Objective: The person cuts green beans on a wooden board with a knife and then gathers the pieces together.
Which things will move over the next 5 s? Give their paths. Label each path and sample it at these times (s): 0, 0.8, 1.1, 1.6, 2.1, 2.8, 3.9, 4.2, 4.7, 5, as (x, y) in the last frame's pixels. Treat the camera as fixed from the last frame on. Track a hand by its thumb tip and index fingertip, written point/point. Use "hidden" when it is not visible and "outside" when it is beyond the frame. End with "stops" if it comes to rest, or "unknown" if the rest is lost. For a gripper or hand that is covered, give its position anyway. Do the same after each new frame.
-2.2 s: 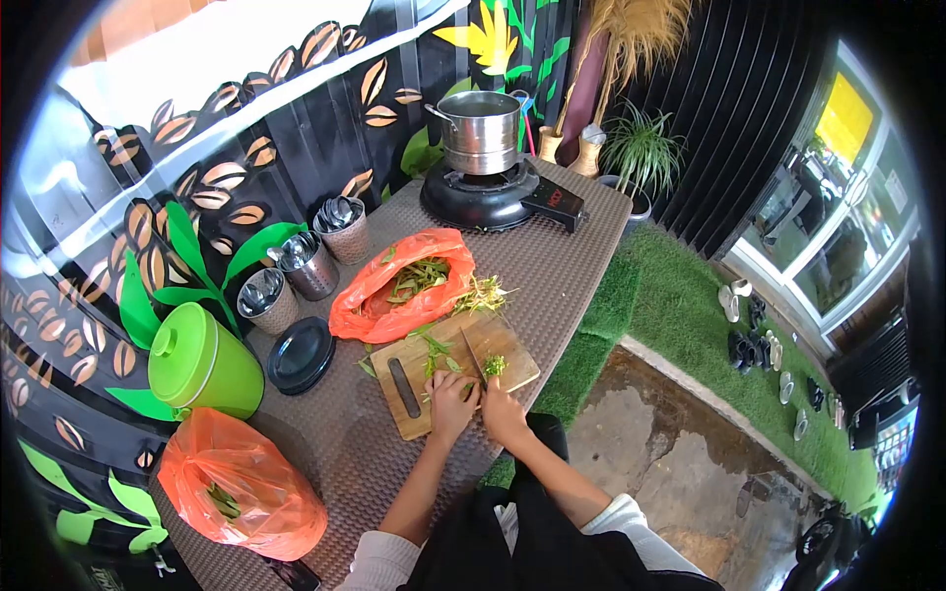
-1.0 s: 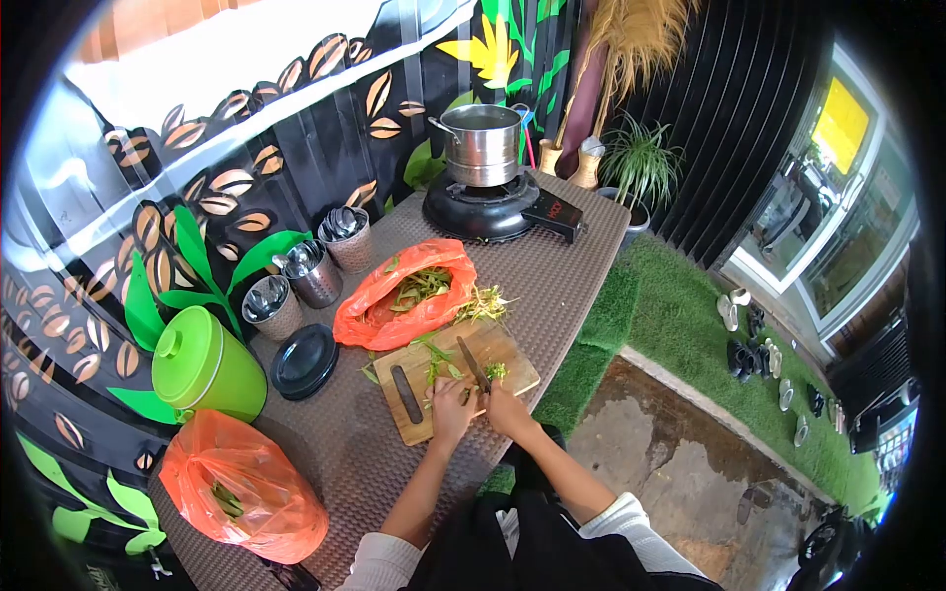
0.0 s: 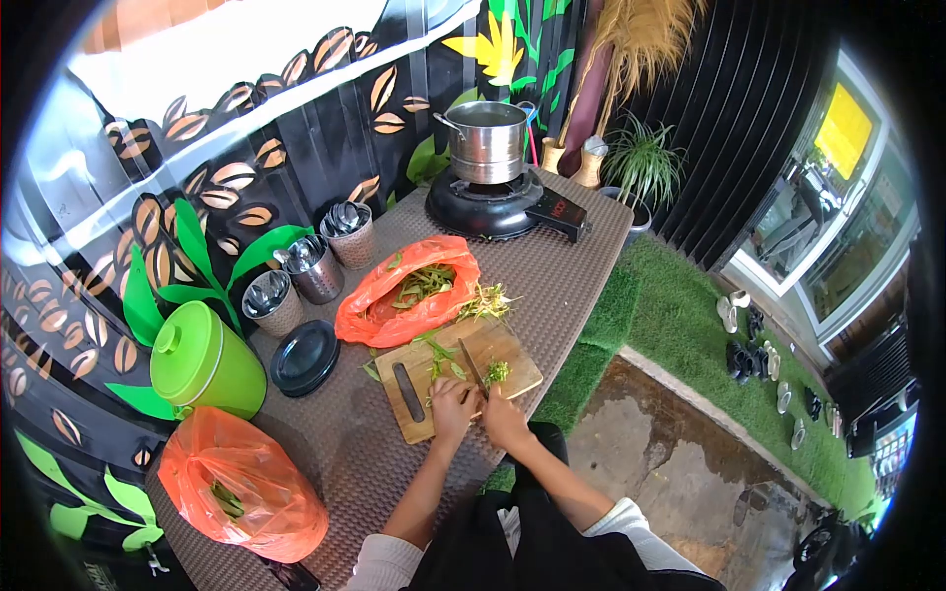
left hand: (476, 386)/(472, 384) (477, 388)/(473, 375) (476, 385)/(469, 376) (479, 388)/(474, 386) (477, 388)/(473, 384) (474, 387)/(472, 380) (433, 372)/(427, 365) (425, 368)/(423, 363) (460, 388)/(460, 374) (478, 396)/(476, 384)

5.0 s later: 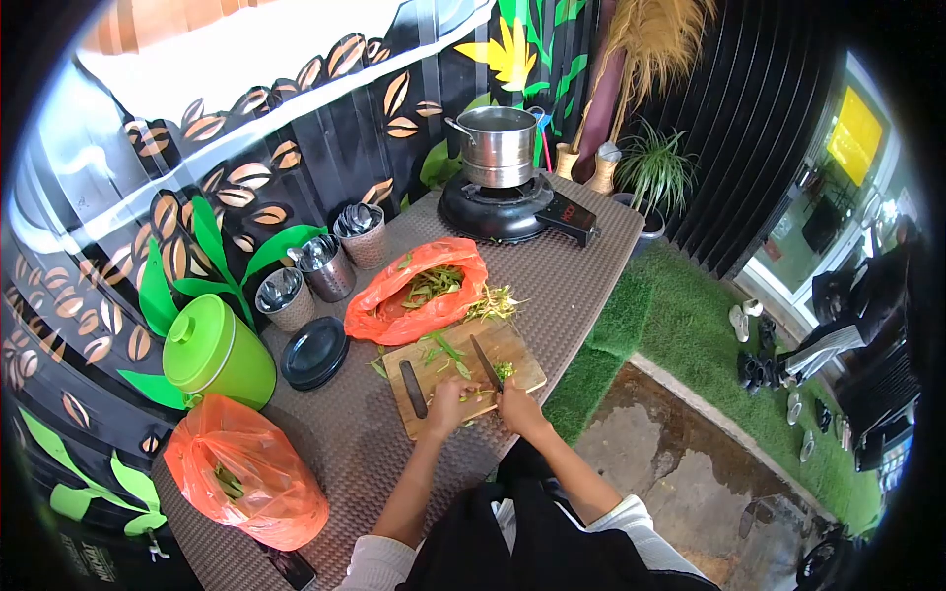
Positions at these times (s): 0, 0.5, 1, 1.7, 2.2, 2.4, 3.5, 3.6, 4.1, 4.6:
right hand: (499, 393)/(510, 387) (497, 402)/(508, 395) (496, 400)/(504, 395) (489, 390)/(500, 383) (493, 391)/(507, 383) (498, 400)/(511, 388) (498, 410)/(510, 398) (496, 412)/(507, 403) (492, 406)/(503, 396) (493, 403)/(503, 393)

